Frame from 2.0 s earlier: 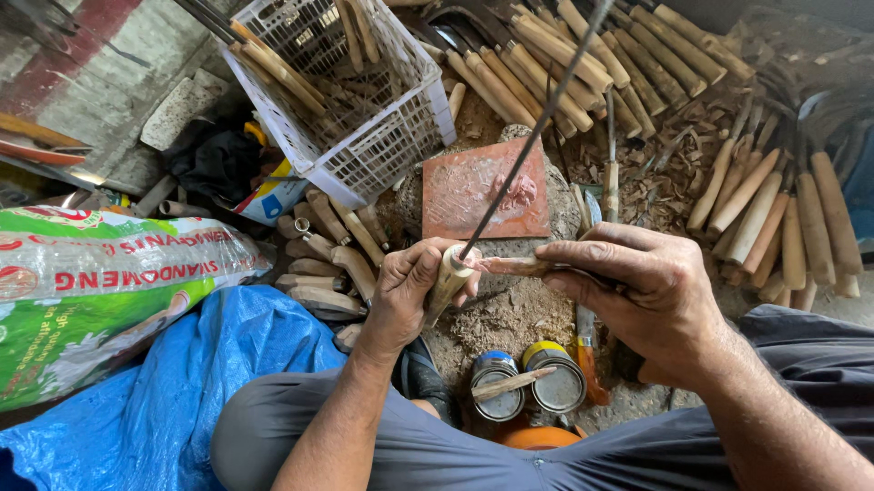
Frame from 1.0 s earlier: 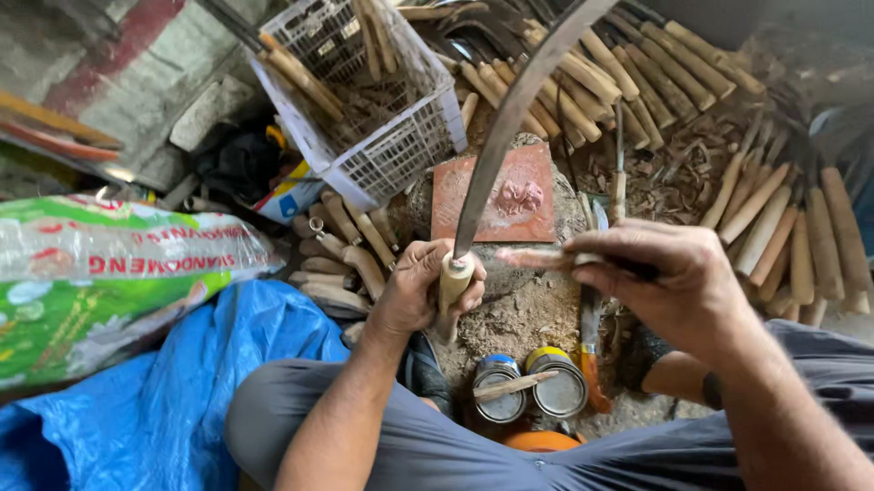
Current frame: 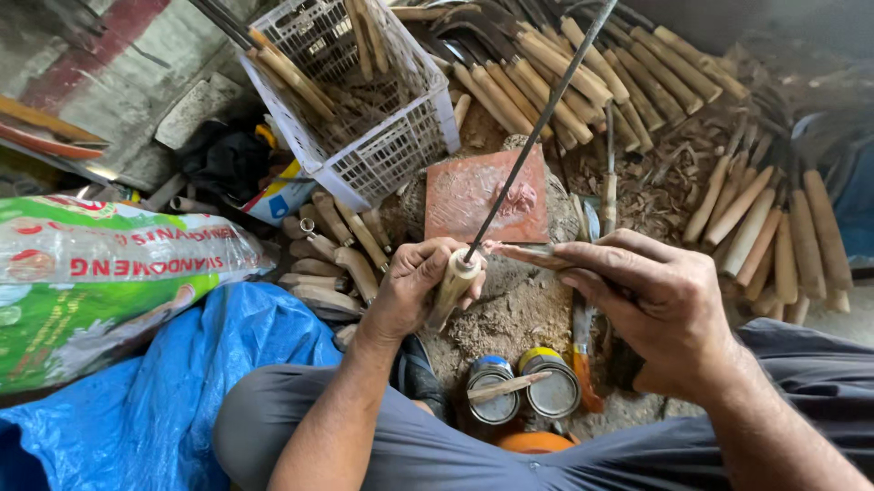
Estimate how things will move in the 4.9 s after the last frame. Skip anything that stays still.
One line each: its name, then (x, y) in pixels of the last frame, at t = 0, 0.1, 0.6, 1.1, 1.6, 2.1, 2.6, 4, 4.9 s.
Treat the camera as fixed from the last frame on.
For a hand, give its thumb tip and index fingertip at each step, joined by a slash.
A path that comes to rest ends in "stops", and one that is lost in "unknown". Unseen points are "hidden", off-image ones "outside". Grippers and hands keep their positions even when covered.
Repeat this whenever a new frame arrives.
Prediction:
sickle with pale yellowish wooden handle: (468, 255) (470, 253) (475, 248) (456, 229) (459, 232) (460, 240) (449, 234) (391, 204) (401, 208)
flat putty spatula stick: (546, 256) (547, 261) (541, 266) (552, 260) (545, 257) (528, 283) (529, 258) (516, 239) (516, 254)
left hand: (440, 251)/(476, 261) (442, 251)/(477, 259) (447, 251)/(479, 253) (435, 246)/(463, 232) (447, 260)/(462, 232) (450, 268)/(456, 240) (440, 264)/(455, 231) (419, 222)/(418, 202) (428, 237)/(417, 210)
right hand: (570, 280)/(564, 247) (569, 281)/(560, 249) (561, 286)/(552, 260) (564, 284)/(556, 256) (550, 270)/(550, 243) (547, 299)/(538, 270) (551, 283)/(547, 252) (522, 242)/(518, 222) (470, 281)/(463, 250)

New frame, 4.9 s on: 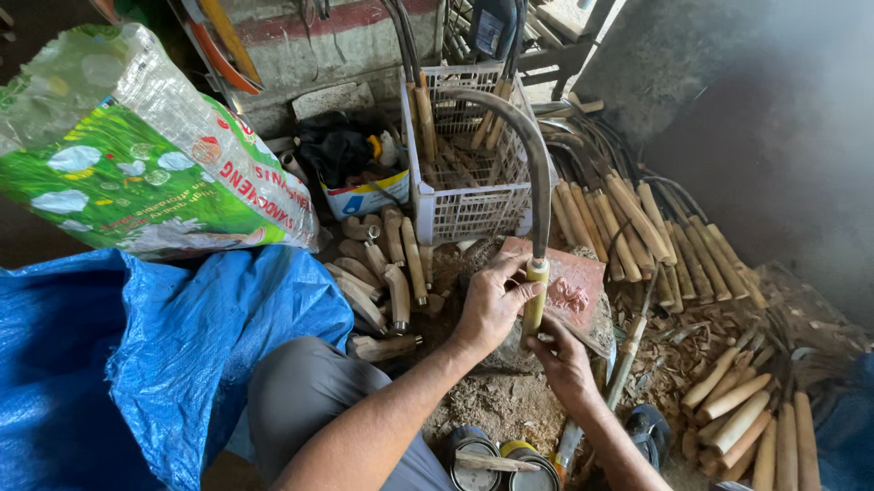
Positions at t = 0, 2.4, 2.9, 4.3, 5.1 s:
sickle with pale yellowish wooden handle: (539, 254) (438, 71) (435, 81) stops
curved gray sickle blade: (651, 286) hidden hidden (688, 294) (738, 217)
wooden sickle handle with ferrule: (625, 361) hidden hidden (640, 391) (593, 347)
left hand: (539, 287)/(537, 262) (522, 226)/(527, 220) (534, 220)/(538, 208) (579, 298)/(579, 277) (600, 388)/(603, 350)
right hand: (530, 343)/(532, 314) (428, 84)/(436, 70) (518, 104)/(519, 88) (667, 312)/(702, 315) (609, 338)/(622, 323)

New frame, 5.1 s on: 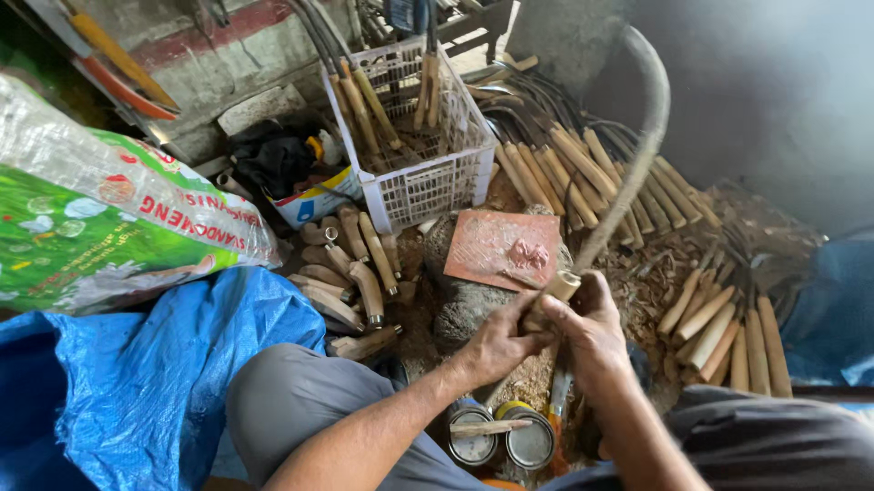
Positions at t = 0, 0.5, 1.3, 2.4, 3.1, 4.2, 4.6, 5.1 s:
curved gray sickle blade: (647, 150) (732, 192) (713, 206) (462, 224) (445, 196) (432, 196) (428, 197) (436, 200)
wooden sickle handle with ferrule: (550, 300) (570, 346) (580, 346) (511, 306) (515, 283) (516, 261) (493, 279) (479, 302)
machete with orange handle: (560, 389) (560, 389) (560, 389) (560, 389) (560, 389) (560, 389) (566, 366) (567, 367)
sickle with long tan wooden handle: (574, 337) (574, 337) (574, 337) (574, 337) (573, 328) (625, 287) stops
left hand: (552, 339)/(552, 303) (575, 378)/(576, 353) (602, 348)/(582, 346) (476, 243)/(487, 264) (451, 213)/(463, 239) (430, 208)/(450, 236) (433, 216)/(453, 242) (430, 216)/(453, 237)
right hand: (549, 291)/(560, 274) (730, 226)/(685, 227) (713, 230)/(676, 251) (634, 262)/(639, 256) (564, 341)/(581, 337) (561, 341)/(591, 347) (547, 360)/(591, 349) (573, 346)/(583, 346)

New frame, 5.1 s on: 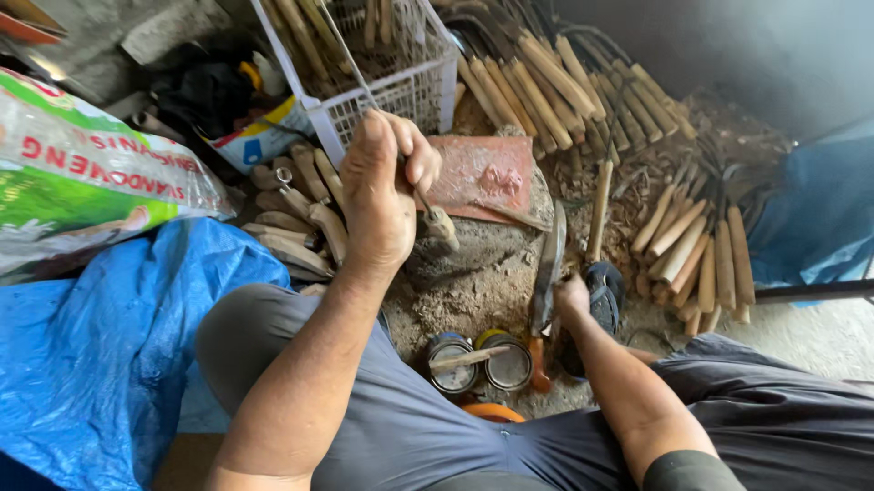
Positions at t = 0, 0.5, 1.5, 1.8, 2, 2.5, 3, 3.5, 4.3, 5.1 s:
curved gray sickle blade: (376, 106) (368, 106) (380, 72) (357, 76) (358, 75) (365, 89) (381, 74) (420, 68) (563, 92) (450, 198)
wooden sickle handle with ferrule: (440, 229) (459, 221) (442, 170) (442, 175) (442, 178) (447, 184) (475, 159) (484, 161) (479, 204) (417, 189)
machete with orange handle: (544, 293) (550, 297) (529, 254) (498, 274) (520, 248) (561, 268) (555, 260) (559, 237) stops
left hand: (369, 127)/(403, 154) (375, 133)/(402, 154) (381, 94)/(411, 132) (367, 103)/(402, 135) (370, 104)/(403, 132) (369, 114)/(402, 143) (388, 99)/(420, 129) (432, 97)/(452, 125) (504, 227)/(491, 206) (438, 201)/(427, 180)
right hand: (548, 272)/(559, 271) (536, 283)/(563, 276) (526, 277)/(534, 271) (495, 293)/(500, 284) (519, 271)/(526, 268) (560, 244)/(559, 250) (552, 233)/(558, 229) (461, 221)/(476, 171) (497, 191)/(490, 182) (464, 238)/(468, 234)

